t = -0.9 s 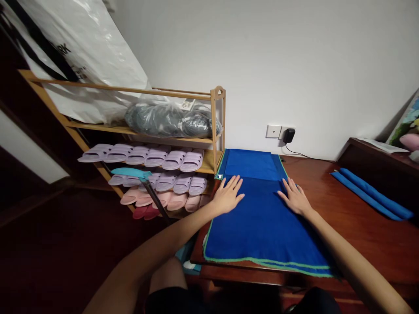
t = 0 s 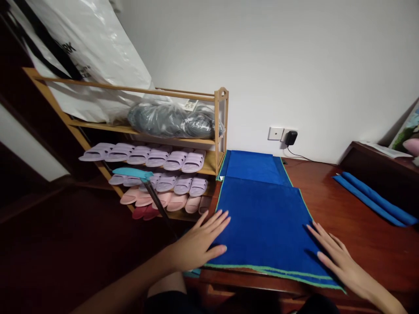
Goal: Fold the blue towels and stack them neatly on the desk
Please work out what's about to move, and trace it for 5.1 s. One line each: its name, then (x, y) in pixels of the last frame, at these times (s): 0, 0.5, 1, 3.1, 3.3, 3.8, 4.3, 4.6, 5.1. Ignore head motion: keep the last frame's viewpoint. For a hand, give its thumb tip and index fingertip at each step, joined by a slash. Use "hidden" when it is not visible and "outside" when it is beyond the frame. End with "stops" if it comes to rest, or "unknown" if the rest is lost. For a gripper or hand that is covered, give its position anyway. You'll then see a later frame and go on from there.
dark blue towel with green trim: (267, 227) (263, 229) (265, 244) (263, 201) (257, 206) stops
dark blue towel with green trim: (255, 167) (255, 167) (254, 180) hidden hidden hidden hidden hidden hidden
left hand: (225, 246)/(234, 219) (242, 183)/(243, 174) (238, 205)/(239, 192) (222, 151)/(218, 154) (224, 160)/(221, 162) (244, 176)/(243, 169) (240, 178)/(238, 171) (237, 186)/(233, 174) (232, 207)/(230, 190)
right hand: (318, 254)/(310, 227) (277, 190)/(275, 180) (285, 212)/(282, 197) (308, 161)/(307, 162) (291, 165)/(291, 169) (262, 180)/(263, 172) (275, 180)/(275, 175) (279, 185)/(279, 177) (280, 205)/(280, 192)

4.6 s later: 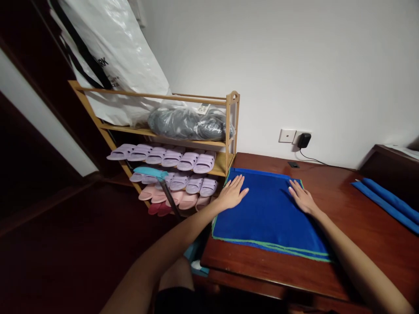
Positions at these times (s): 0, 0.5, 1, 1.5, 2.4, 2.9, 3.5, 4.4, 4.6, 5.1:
dark blue towel with green trim: (267, 212) (266, 210) (268, 206) (268, 187) (267, 176) stops
bright blue plush towel: (388, 203) (388, 203) (388, 203) (388, 203) (388, 203) (388, 226) (387, 291) (289, 275) (288, 279) (320, 295)
left hand: (247, 188)/(243, 176) (241, 208)/(240, 192) (246, 230)/(253, 213) (255, 216)/(258, 201) (251, 191)/(251, 182) (250, 190)/(250, 182) (305, 306)/(314, 267) (258, 264)/(273, 245) (261, 266)/(283, 251) (269, 248)/(270, 253)
right hand: (290, 189)/(291, 181) (292, 210)/(291, 196) (292, 236)/(287, 216) (275, 222)/(275, 203) (372, 208)/(382, 207) unknown

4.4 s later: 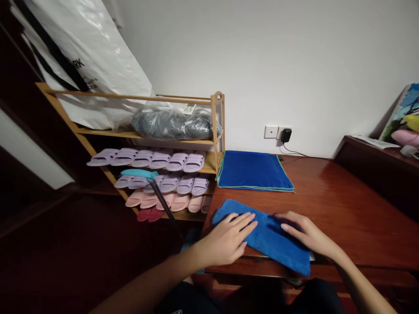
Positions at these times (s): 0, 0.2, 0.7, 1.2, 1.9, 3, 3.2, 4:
bright blue plush towel: (265, 234) (265, 236) (283, 241) (291, 251) (278, 240) (282, 233) (281, 233) (284, 235)
left hand: (247, 244)/(260, 226) (250, 246)/(269, 231) (257, 230)/(258, 234) (256, 220)/(268, 226) (241, 244)/(256, 228) (230, 236)/(245, 219) (231, 228)/(241, 220) (242, 197)/(237, 196)
right hand: (282, 230)/(274, 221) (276, 224)/(277, 220) (306, 241)/(309, 244) (323, 268)/(328, 276) unknown

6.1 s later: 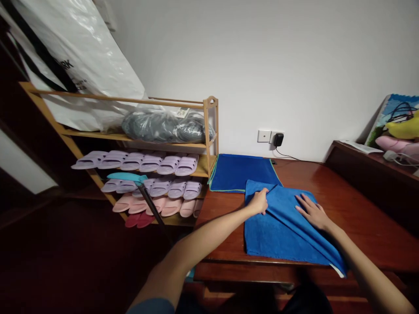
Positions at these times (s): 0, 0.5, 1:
left hand: (265, 203)/(269, 193) (228, 189)/(229, 187) (235, 215)/(234, 203)
right hand: (297, 205)/(295, 195) (307, 213)/(304, 199) (308, 227)/(312, 211)

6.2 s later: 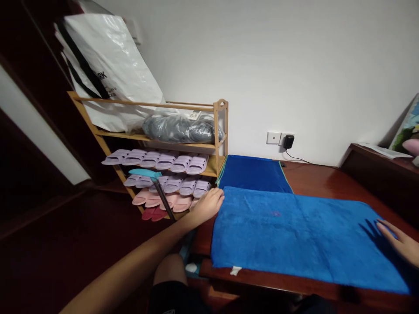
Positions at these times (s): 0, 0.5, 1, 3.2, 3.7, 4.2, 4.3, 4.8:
bright blue plush towel: (304, 240) (304, 236) (291, 231) (291, 228) stops
left hand: (222, 198)/(222, 201) (228, 189)/(227, 189) (221, 178)/(219, 180) (221, 219)/(225, 199) (215, 238)/(223, 215) (268, 187)/(269, 184) (277, 182)/(276, 182) (288, 189)/(284, 186)
right hand: (377, 229)/(372, 222) (365, 207)/(369, 207) (363, 201)/(368, 204) (353, 216)/(352, 206) unknown

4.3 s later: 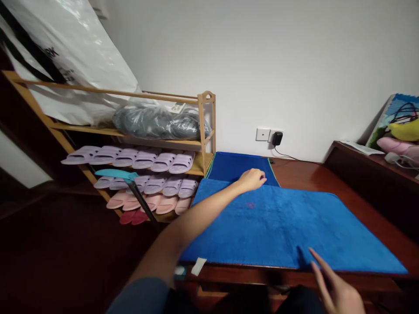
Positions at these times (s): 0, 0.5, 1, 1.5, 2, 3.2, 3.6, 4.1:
bright blue plush towel: (280, 227) (277, 224) (282, 225) (294, 219) (322, 190) (273, 168) (273, 160) (266, 197)
left hand: (266, 180)/(265, 181) (276, 186)/(273, 183) (278, 174)/(275, 175) (276, 151)/(274, 155) (275, 136)/(276, 131) (241, 117)/(237, 119) (233, 108)/(229, 110) (184, 100)/(178, 106)
right hand: (315, 275)/(310, 252) (295, 281)/(297, 260) (308, 279)/(310, 270) (382, 224)/(388, 215) outside (338, 135)/(338, 133) (351, 130)/(351, 131) unknown

